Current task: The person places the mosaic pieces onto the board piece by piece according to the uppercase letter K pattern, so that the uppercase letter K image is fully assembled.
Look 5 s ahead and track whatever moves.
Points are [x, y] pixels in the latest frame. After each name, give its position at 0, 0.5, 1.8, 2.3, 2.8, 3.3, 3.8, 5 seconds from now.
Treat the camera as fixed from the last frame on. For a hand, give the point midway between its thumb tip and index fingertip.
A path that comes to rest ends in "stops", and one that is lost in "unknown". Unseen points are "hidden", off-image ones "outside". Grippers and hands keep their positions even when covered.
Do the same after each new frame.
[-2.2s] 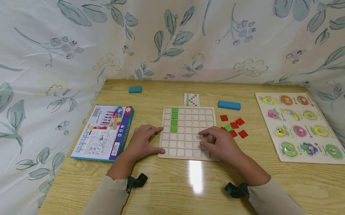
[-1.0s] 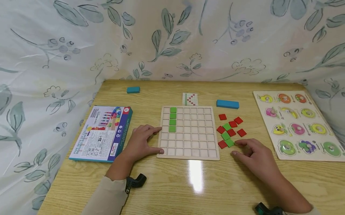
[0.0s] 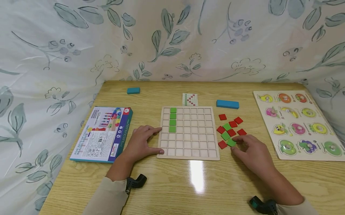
green square tile: [231, 143] [226, 141] [187, 137] [175, 136] stops
right hand: [234, 145] [229, 142] [189, 138] [177, 136] [175, 137] [173, 138] [175, 138] [204, 139]

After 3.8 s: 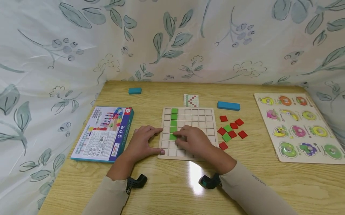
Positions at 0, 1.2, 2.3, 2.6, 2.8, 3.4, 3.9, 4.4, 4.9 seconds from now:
green square tile: [226, 137] hidden [227, 139] [228, 141] [229, 141] [229, 140] [222, 140] [209, 140] [197, 141]
right hand: [175, 138] [205, 140] [229, 141] [230, 142] [229, 143] [230, 141] [222, 141] [209, 142] [197, 143]

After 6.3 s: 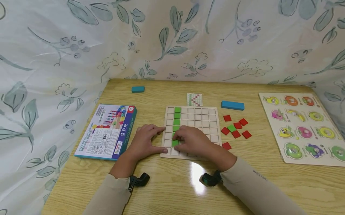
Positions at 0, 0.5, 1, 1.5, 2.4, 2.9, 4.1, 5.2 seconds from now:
green square tile: [232, 128] [232, 128] [232, 128] [232, 128] [232, 128] [232, 128] [232, 129] [216, 128]
right hand: [175, 145] [175, 145] [175, 145] [177, 144] [205, 135] [223, 129] [234, 129] [217, 125]

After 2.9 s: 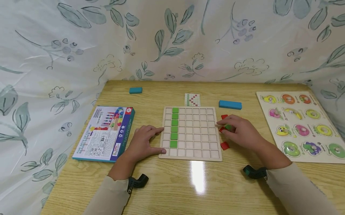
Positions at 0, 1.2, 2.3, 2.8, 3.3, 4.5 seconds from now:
green square tile: [229, 127] [230, 128] [214, 128] [202, 134] [189, 140] [172, 152]
right hand: [221, 129] [232, 128] [215, 125] [202, 132] [190, 138] [171, 151]

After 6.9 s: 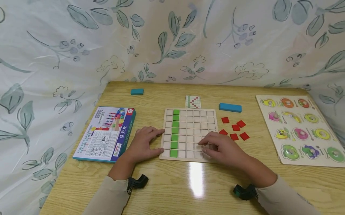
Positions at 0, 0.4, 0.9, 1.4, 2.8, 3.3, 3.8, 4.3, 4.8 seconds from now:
red square tile: [225, 147] [225, 147] [228, 147] [229, 147] [217, 126] [207, 116] [203, 113] stops
right hand: [202, 149] [217, 147] [226, 147] [230, 150] [218, 123] [209, 115] [205, 110] stops

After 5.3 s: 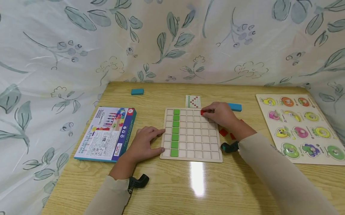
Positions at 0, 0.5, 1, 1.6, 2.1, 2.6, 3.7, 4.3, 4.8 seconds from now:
red square tile: [224, 133] [224, 133] [224, 133] [223, 132] [223, 132] [223, 131] [204, 117] [197, 118] [197, 118]
right hand: [204, 113] [209, 112] [219, 121] [225, 132] [225, 132] [226, 130] [205, 115] [198, 116] [198, 118]

